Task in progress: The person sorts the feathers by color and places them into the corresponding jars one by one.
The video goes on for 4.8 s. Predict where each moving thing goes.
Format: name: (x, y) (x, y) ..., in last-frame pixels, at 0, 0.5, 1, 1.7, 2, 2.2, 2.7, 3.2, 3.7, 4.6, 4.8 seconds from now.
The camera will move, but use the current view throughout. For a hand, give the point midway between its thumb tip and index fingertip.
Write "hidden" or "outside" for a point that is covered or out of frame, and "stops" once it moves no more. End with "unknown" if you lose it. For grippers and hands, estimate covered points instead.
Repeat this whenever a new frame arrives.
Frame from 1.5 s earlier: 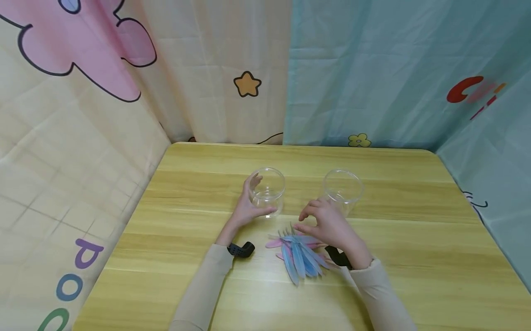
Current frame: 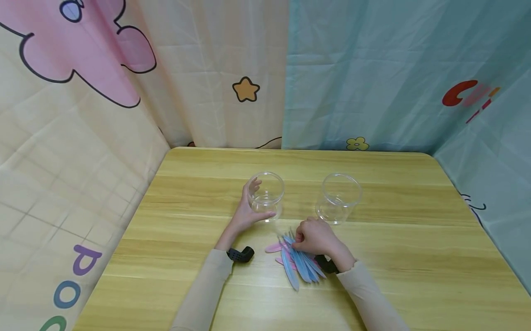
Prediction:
small light blue feather: (305, 255) (309, 255) (297, 227) (275, 182) (268, 184) (270, 208) stops
light blue feather: hidden hidden hidden hidden hidden hidden hidden hidden (296, 253) (298, 240) (295, 226)
right hand: (296, 247) (296, 238) (294, 201) (282, 164) (274, 167) (273, 171) (286, 185) (290, 220) (279, 240) (286, 224) (287, 209)

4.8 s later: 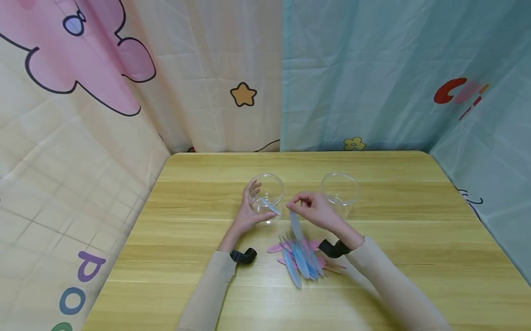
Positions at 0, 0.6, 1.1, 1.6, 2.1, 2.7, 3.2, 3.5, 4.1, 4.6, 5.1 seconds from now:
light blue feather: (295, 226) (282, 187) (274, 182) (269, 206) stops
narrow light blue feather: hidden hidden hidden (315, 263) (315, 263) (315, 263) (312, 257) (321, 254) (296, 224) (280, 186) (273, 184)
right hand: (286, 209) (284, 167) (276, 165) (280, 176) (296, 222) (308, 245) (306, 244) (309, 239) (292, 204) (284, 169) (277, 166)

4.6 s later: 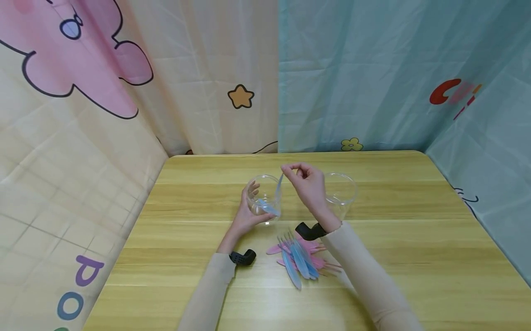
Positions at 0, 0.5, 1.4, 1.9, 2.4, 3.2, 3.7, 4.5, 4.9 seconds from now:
narrow light blue feather: (279, 187) (271, 185) (269, 207) stops
long light blue feather: hidden hidden (305, 257) (305, 257) (304, 255) (303, 246) (305, 237) (293, 199) (285, 183)
right hand: (282, 170) (275, 167) (285, 197) (289, 228) (290, 236) (294, 227) (298, 214) (302, 175) (299, 160)

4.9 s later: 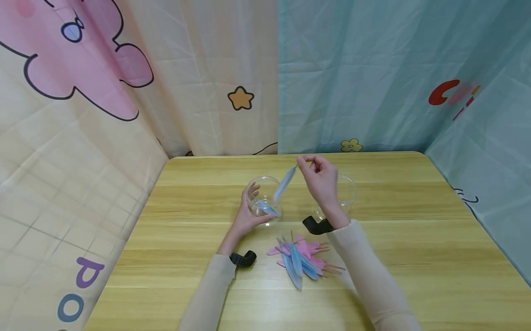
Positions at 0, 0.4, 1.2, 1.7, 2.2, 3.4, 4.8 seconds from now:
long light blue feather: (285, 184) (277, 186) (271, 196) stops
broad light blue feather: (296, 260) (296, 260) (296, 260) (296, 260) (296, 260) (298, 257) (282, 188)
right hand: (299, 161) (288, 165) (287, 189) (290, 227) (291, 241) (289, 243) (288, 169)

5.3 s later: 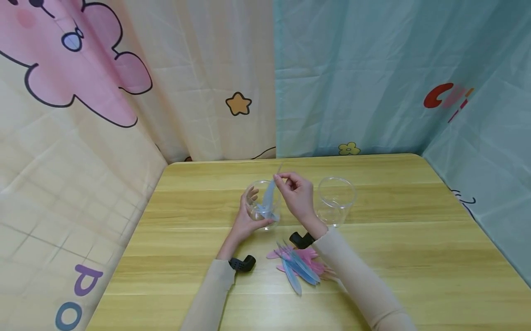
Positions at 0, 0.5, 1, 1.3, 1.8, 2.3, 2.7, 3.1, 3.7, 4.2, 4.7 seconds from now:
light blue feather: hidden hidden hidden hidden (302, 263) (302, 262) (301, 260) (299, 256) (291, 235) (292, 229) (288, 223)
right hand: (273, 178) (278, 182) (281, 214) (286, 239) (286, 245) (284, 245) (285, 242) (287, 234) (288, 212) (291, 208) (291, 204)

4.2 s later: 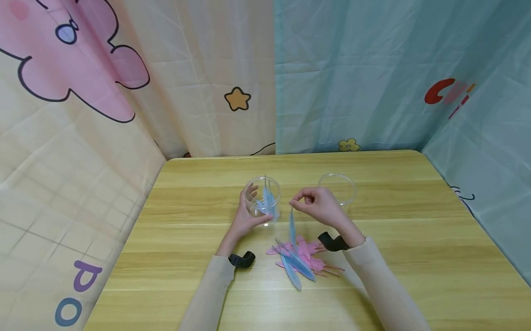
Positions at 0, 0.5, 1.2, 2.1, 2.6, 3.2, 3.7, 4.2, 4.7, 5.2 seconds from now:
light blue feather: (292, 226) (288, 221) (278, 192) (264, 204) (264, 204) (264, 204) (264, 204) (264, 204) hidden hidden
slender light blue feather: hidden (294, 248) (294, 248) (294, 248) (293, 249) (293, 247) (295, 248) (290, 225) (270, 191) (267, 200)
right hand: (291, 206) (291, 201) (293, 177) (279, 196) (284, 236) (279, 239) (282, 237) (282, 207) (276, 176) (268, 186)

